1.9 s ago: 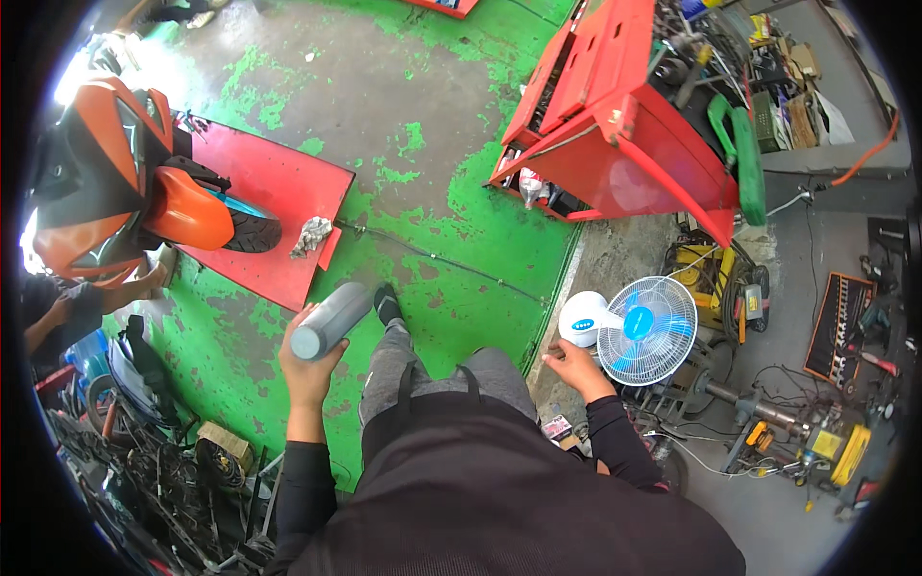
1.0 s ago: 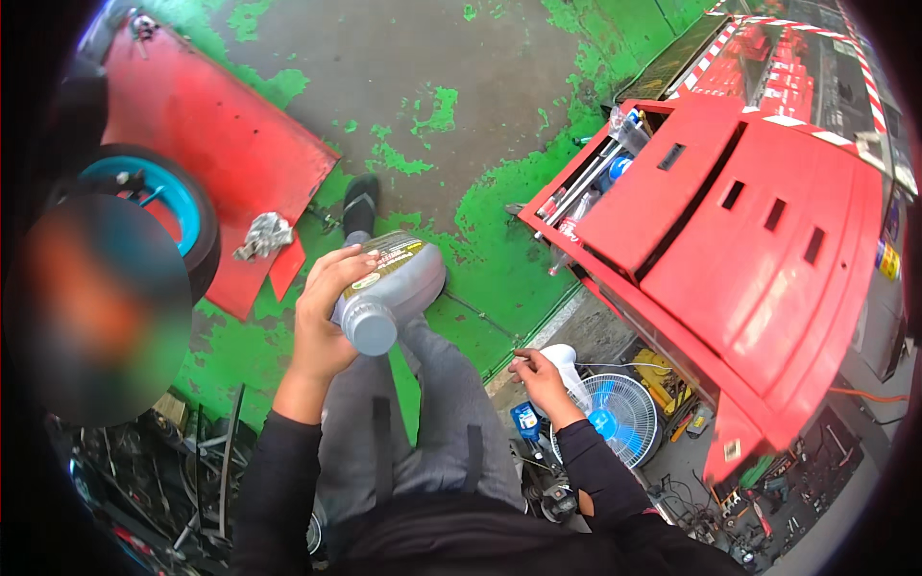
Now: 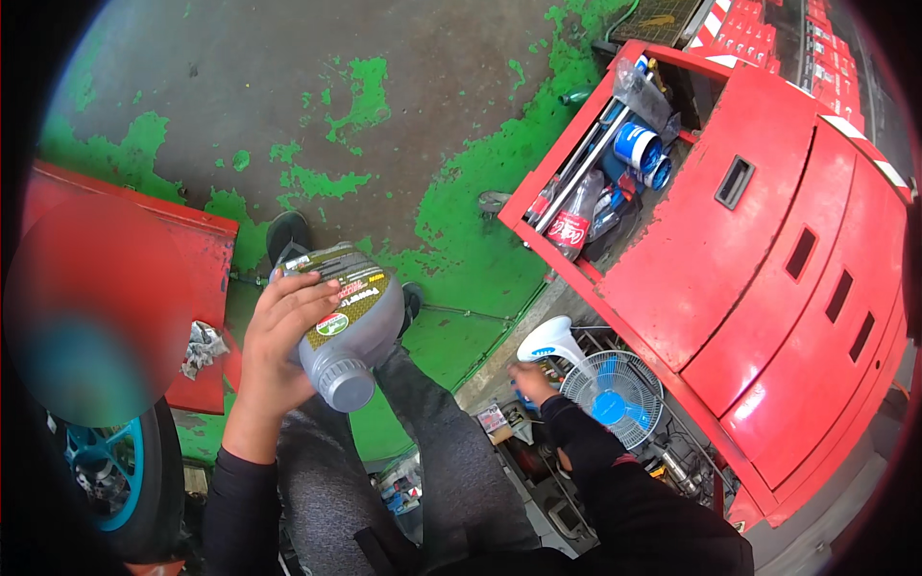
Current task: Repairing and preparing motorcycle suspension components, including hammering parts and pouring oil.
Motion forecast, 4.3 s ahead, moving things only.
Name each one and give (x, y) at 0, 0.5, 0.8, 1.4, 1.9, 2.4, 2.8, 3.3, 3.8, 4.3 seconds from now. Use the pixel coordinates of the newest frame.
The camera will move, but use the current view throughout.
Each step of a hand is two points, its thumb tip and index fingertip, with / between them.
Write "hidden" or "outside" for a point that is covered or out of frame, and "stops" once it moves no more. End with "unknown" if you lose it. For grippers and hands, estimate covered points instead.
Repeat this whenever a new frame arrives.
gray plastic oil bottle: (346, 317) (353, 281) (369, 293) (407, 428) outside hidden hidden hidden outside (586, 567)
small clear glass bottle: hidden hidden hidden (563, 311) (600, 456) hidden hidden hidden outside outside
gray screw cap: (347, 386) (328, 343) (343, 347) (376, 487) outside hidden hidden hidden outside hidden
left hand: (340, 348)/(334, 306) (346, 298)/(342, 264) (360, 301)/(356, 270) (415, 452)/(380, 416) outside unknown
right hand: (508, 367)/(506, 369) (585, 246)/(580, 244) (578, 236)/(572, 236) (558, 337)/(565, 333) (591, 475)/(621, 453) unknown

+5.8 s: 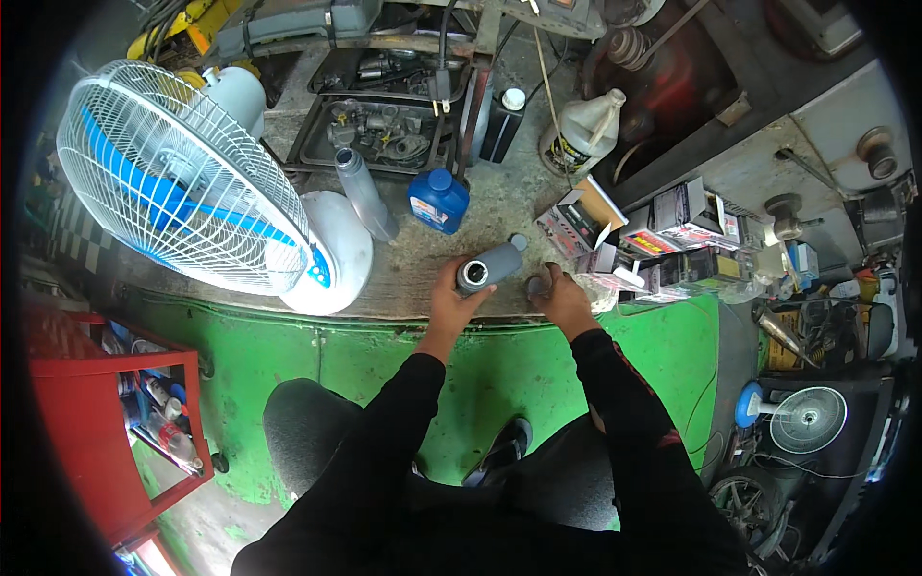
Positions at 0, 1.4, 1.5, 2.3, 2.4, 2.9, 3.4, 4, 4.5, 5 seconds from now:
gray plastic oil bottle: (491, 266) (471, 278) (471, 278) (491, 269) (492, 269) (553, 278) (572, 276) stops
small clear glass bottle: (539, 287) (414, 286) (414, 286) (418, 287) (418, 284) (464, 272) (472, 274) stops
left hand: (491, 287)/(469, 259) (424, 311)/(411, 272) (425, 309)/(412, 270) (424, 309)/(416, 271) (426, 306)/(416, 267) (471, 292)/(459, 251) (478, 295)/(474, 254) (478, 293)/(472, 251) stops
right hand: (537, 298)/(551, 264) (491, 287)/(486, 272) (491, 288)/(486, 272) (500, 292)/(502, 252) (498, 293)/(504, 253) (551, 310)/(567, 259) (580, 312)/(592, 257) (584, 311)/(594, 252) (588, 310)/(594, 251) (593, 310)/(596, 246)

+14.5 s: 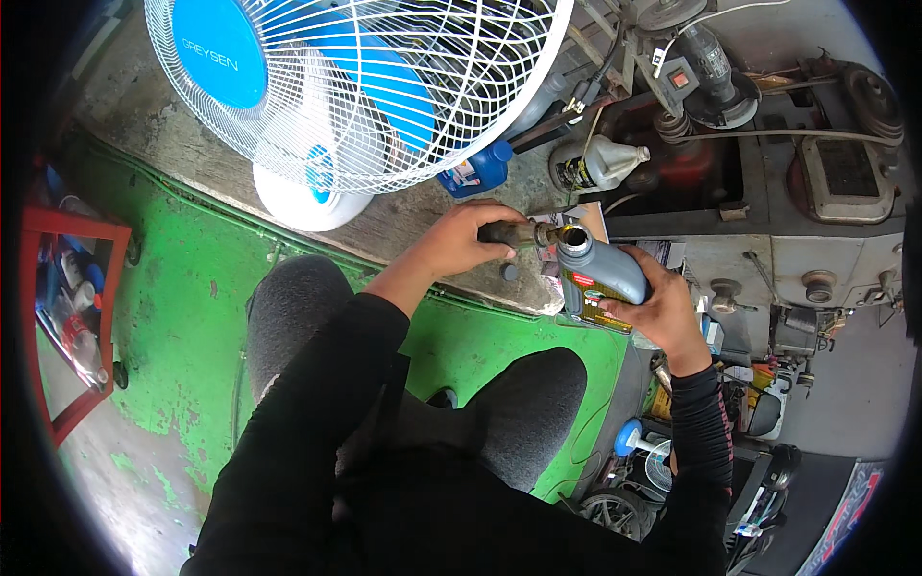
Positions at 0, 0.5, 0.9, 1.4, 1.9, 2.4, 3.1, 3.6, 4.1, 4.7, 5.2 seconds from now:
gray plastic oil bottle: (601, 274) (599, 273) (598, 273) (598, 273) (599, 275) (600, 274) (587, 265) (529, 253) (516, 234) (540, 181) (534, 183)
small clear glass bottle: (511, 233) (511, 233) (510, 232) (510, 232) (511, 233) (512, 234) (511, 228) (489, 216) (472, 199) (471, 218) (470, 215)
gray screw cap: (510, 271) (510, 271) (510, 271) (510, 271) (510, 271) (510, 271) (510, 271) (510, 271) (510, 271) (510, 271) (532, 226)
left hand: (511, 257)/(523, 221) (511, 256)/(523, 221) (511, 256)/(522, 222) (510, 256)/(523, 221) (512, 257)/(523, 222) (512, 256)/(522, 222) (513, 252)/(520, 216) (499, 242)/(501, 204) (471, 222)/(472, 184) (478, 239)/(476, 203) (478, 235)/(476, 197)
right hand: (607, 307)/(622, 252) (605, 306)/(622, 248) (605, 307)/(624, 248) (605, 307)/(624, 246) (606, 307)/(624, 246) (605, 306)/(623, 244) (590, 298)/(607, 244) (520, 278)/(542, 247) (495, 250)/(519, 245) (507, 189)/(534, 198) (499, 262)/(517, 257)

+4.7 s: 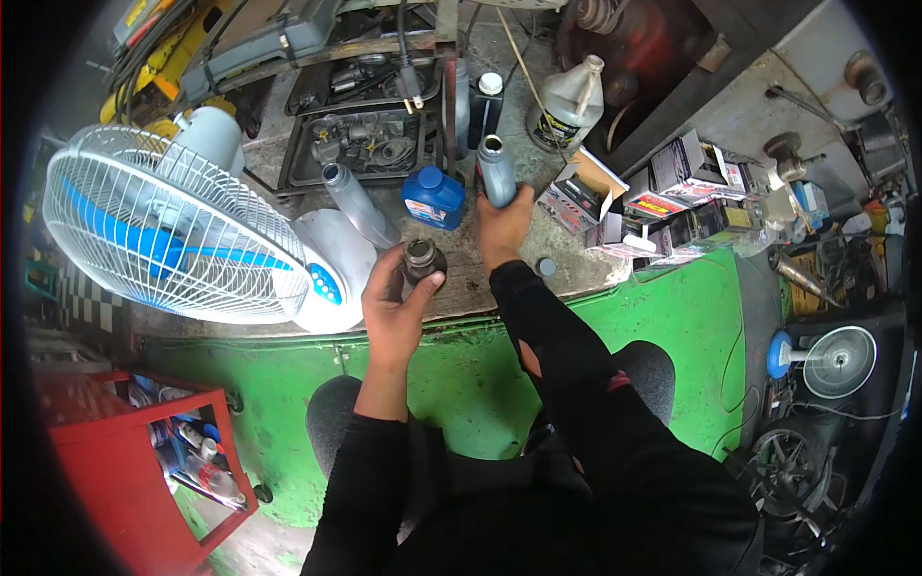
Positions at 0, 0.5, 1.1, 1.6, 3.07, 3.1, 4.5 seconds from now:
small clear glass bottle: (422, 265) (416, 264) (430, 255) (426, 250) (418, 258) (418, 258) (443, 305)
gray screw cap: (546, 266) (529, 217) (497, 136) (494, 136) (492, 141) (491, 143) hidden
left hand: (440, 280)/(418, 249) (435, 277)/(412, 246) (446, 272)/(423, 241) (441, 271)/(417, 240) (437, 275)/(412, 244) (438, 276)/(413, 245) (473, 314)/(436, 271)
right hand: (483, 197)/(517, 187) (531, 263)/(548, 247) (507, 148)/(506, 121) (502, 148)/(487, 131) (479, 141)/(514, 137) (478, 143)/(514, 137) (559, 200)/(588, 192)

